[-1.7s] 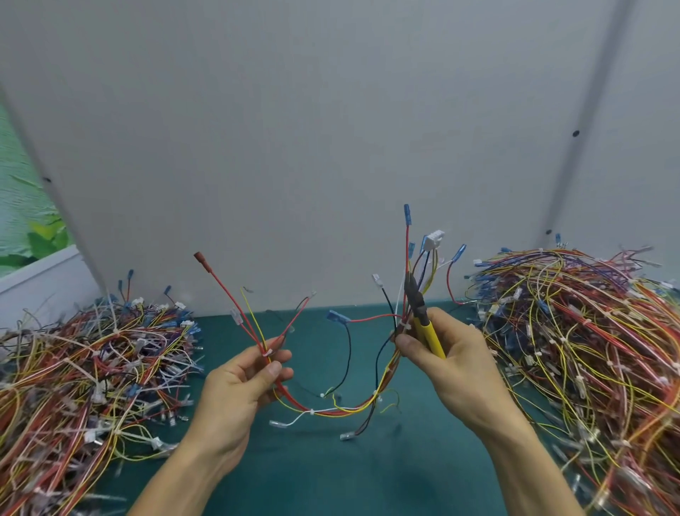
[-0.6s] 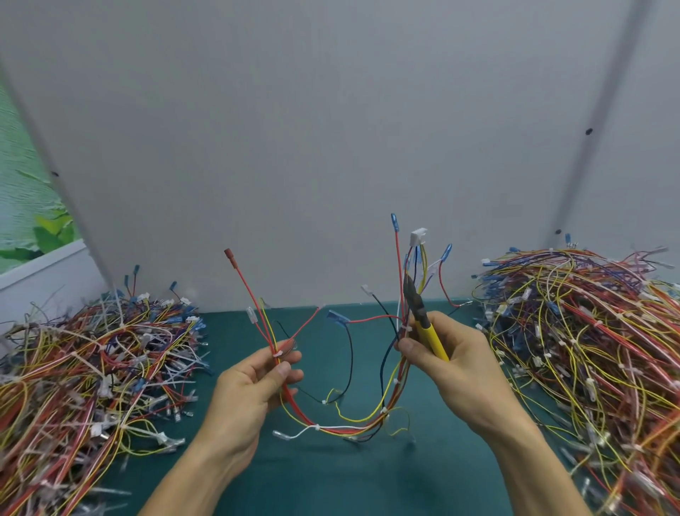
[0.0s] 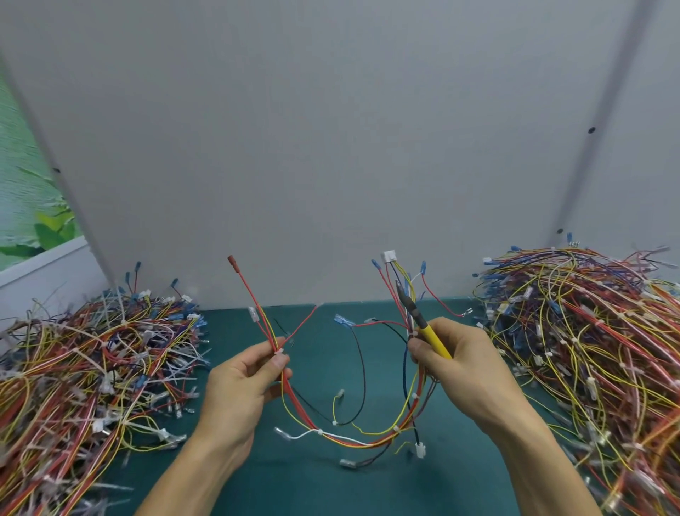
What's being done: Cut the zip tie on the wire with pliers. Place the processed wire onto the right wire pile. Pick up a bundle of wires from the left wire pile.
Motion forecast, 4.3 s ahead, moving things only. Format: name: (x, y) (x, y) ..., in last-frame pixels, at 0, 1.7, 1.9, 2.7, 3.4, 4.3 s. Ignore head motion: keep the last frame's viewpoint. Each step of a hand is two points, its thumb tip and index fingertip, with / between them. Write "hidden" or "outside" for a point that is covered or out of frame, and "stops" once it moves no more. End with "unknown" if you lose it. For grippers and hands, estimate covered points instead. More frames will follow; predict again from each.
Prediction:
yellow-handled cutting pliers: (422, 325) hidden (514, 189) (502, 238) (395, 427) (394, 425)
multicolored wire harness with trimmed ties: (359, 443) (676, 123) (572, 222) hidden hidden hidden
left hand: (284, 358)/(286, 339) (303, 424)/(308, 421) (302, 426)/(307, 425) (303, 424)/(307, 425) (249, 383)/(250, 372) (111, 350)/(118, 340)
right hand: (409, 339)/(414, 352) outside (568, 186)/(554, 188) (503, 256)/(520, 232) (406, 477)/(413, 450) (403, 462)/(409, 437)

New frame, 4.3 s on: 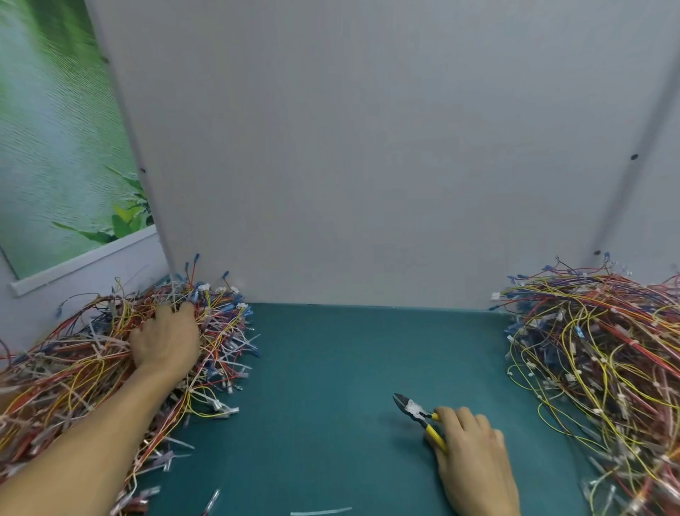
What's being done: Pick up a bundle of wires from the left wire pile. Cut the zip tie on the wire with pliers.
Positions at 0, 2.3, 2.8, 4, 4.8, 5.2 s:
yellow-handled cutting pliers: (424, 420) (422, 422) (461, 402) (496, 375) (529, 381) (552, 378)
multicolored wire harness with long zip ties: hidden (322, 135) (313, 380) (381, 384) (405, 398) (394, 389)
left hand: (180, 326)/(185, 318) (308, 76)/(299, 81) (381, 347)/(385, 324) (296, 388)/(319, 412) (338, 404)/(339, 417) (275, 469)/(260, 432)
right hand: (431, 456)/(438, 432) (428, 466)/(434, 438) (447, 407)/(456, 417) (477, 350)/(480, 351) (512, 360)/(520, 365) (537, 360)/(544, 368)

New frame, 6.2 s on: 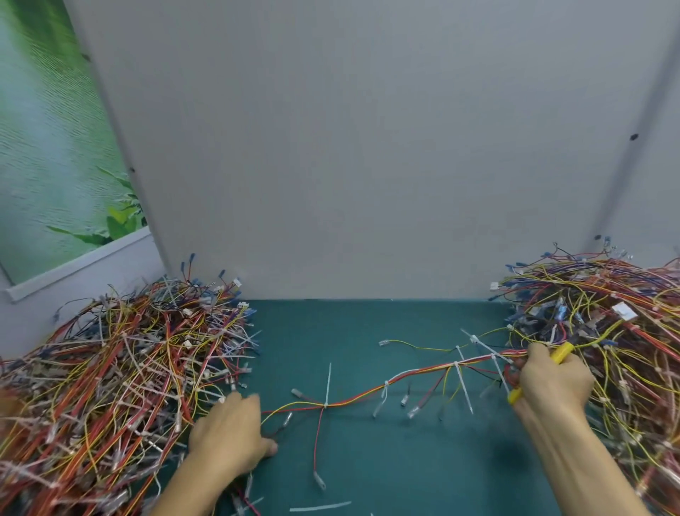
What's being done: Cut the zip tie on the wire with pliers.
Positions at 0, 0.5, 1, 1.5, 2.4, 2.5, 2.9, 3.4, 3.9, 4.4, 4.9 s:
yellow-handled cutting pliers: (547, 364) (546, 360) (554, 364) (562, 356) (492, 390) (488, 394) (435, 425) (477, 357) (509, 316) (493, 380) (512, 345)
multicolored wire harness with long zip ties: (398, 378) (408, 358) (408, 378) (412, 360) (390, 430) (389, 430) (377, 483) (393, 412) (390, 336) (393, 416) (390, 439)
left hand: (280, 437)/(255, 410) (293, 333)/(290, 356) (244, 394)/(216, 448) (283, 412)/(266, 403) (278, 374)/(289, 332) (278, 377)/(285, 329) (311, 410)/(279, 416) (329, 339)/(329, 337) (308, 294)/(309, 292) (320, 388)/(312, 388) (316, 401)/(309, 405)
right hand: (532, 346)/(534, 352) (527, 345)/(529, 351) (540, 347)/(542, 355) (544, 337)/(545, 347) (467, 398)/(468, 402) (469, 404)/(469, 409) (427, 436)/(448, 445) (459, 372)/(465, 381) (472, 309)/(475, 312) (459, 389)/(479, 401) (481, 382)/(532, 370)

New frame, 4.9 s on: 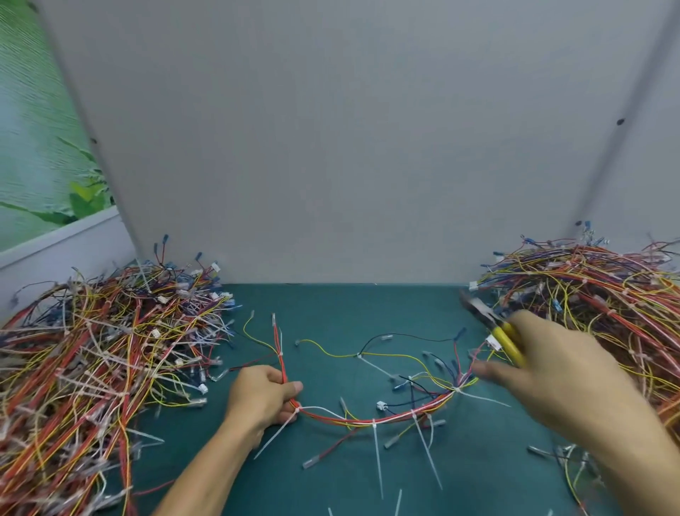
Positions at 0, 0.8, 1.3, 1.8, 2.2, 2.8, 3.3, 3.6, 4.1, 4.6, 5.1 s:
yellow-handled cutting pliers: (497, 330) (392, 290) (497, 299) (474, 367) (488, 373) (444, 366) (439, 381) (439, 382) (438, 387) (440, 396) (476, 378)
multicolored wire harness with long zip ties: (372, 422) (366, 420) (372, 419) (369, 436) (369, 415) (368, 420) (369, 423) (372, 408) (375, 410) (369, 418) (389, 412)
left hand: (298, 386)/(290, 391) (294, 383)/(291, 391) (293, 370)/(278, 363) (301, 393)/(294, 361) (290, 389)/(282, 365) (292, 391)/(284, 366) (296, 388)/(283, 354) (295, 387)/(282, 354) (299, 395)/(288, 369) (314, 402)/(306, 399) (387, 420)/(388, 414)
right hand: (465, 367)/(516, 355) (383, 306)/(388, 306) (478, 306)/(496, 319) (441, 382)/(449, 377) (452, 390)/(469, 382) (421, 402)/(447, 380) (423, 422)/(443, 397) (429, 401)/(453, 396) (424, 400)/(446, 393) (429, 416)/(451, 412) (487, 409)/(470, 397)

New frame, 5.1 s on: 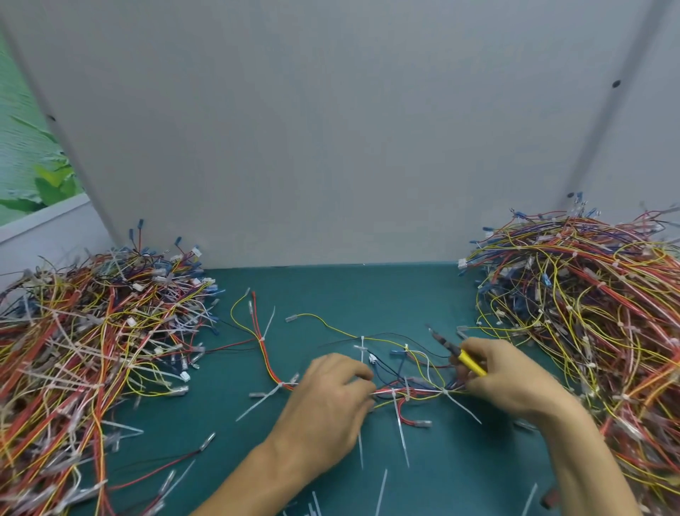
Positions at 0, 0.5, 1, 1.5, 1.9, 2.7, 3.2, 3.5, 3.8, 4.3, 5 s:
yellow-handled cutting pliers: (462, 356) (441, 362) (438, 361) (446, 357) (447, 357) (475, 352) (496, 394) (491, 402) (490, 403) (485, 402) (485, 401)
multicolored wire harness with long zip ties: (374, 394) (331, 399) (332, 399) (356, 398) stops
left hand: (371, 402)/(372, 396) (398, 408)/(403, 398) (399, 410)/(403, 401) (448, 421)/(442, 438) (451, 430)/(443, 394) (442, 384)/(436, 368) (445, 372)/(442, 356) (444, 366)/(445, 367) stops
right hand: (473, 387)/(456, 376) (442, 386)/(445, 379) (437, 380)/(443, 376) (440, 380)/(444, 377) (437, 376)/(447, 377) (452, 384)/(448, 357) (512, 403)/(522, 402) (515, 412)/(514, 407) (513, 411)/(521, 411) (507, 404)/(497, 398) (503, 405)/(494, 397)

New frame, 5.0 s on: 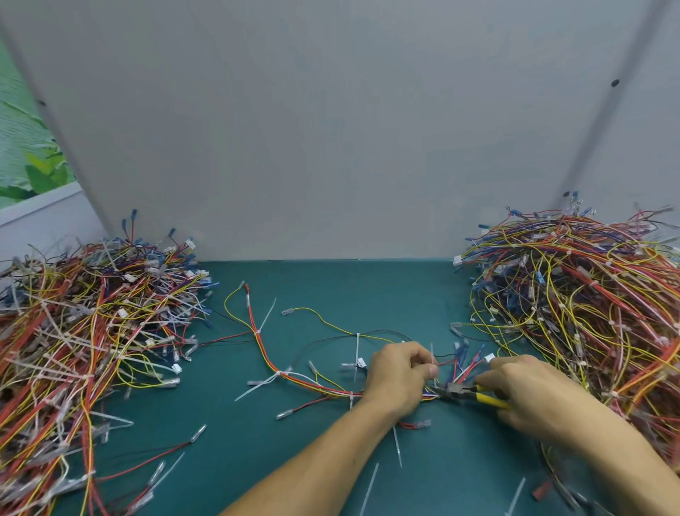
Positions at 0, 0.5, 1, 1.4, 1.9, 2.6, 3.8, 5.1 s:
yellow-handled cutting pliers: (476, 396) (474, 380) (451, 403) (454, 404) (449, 407) (444, 405) (440, 402) (432, 396)
multicolored wire harness with long zip ties: (351, 395) (356, 392) (372, 393) (356, 393) stops
white zip tie tail: (433, 363) (373, 324) (367, 351) hidden hidden hidden hidden hidden
left hand: (434, 364)/(438, 365) (379, 331)/(383, 325) (382, 372)/(384, 361) (387, 376)/(383, 357) (398, 390)/(394, 381) (398, 387)/(402, 378) (374, 390)/(378, 392) (385, 375)/(384, 376)
right hand: (494, 400)/(486, 393) (465, 392)/(473, 385) (466, 427)/(452, 398) (474, 416)/(449, 382) (466, 414)/(443, 384) (484, 422)/(466, 409) (461, 412)/(438, 388) (435, 393)/(429, 375)

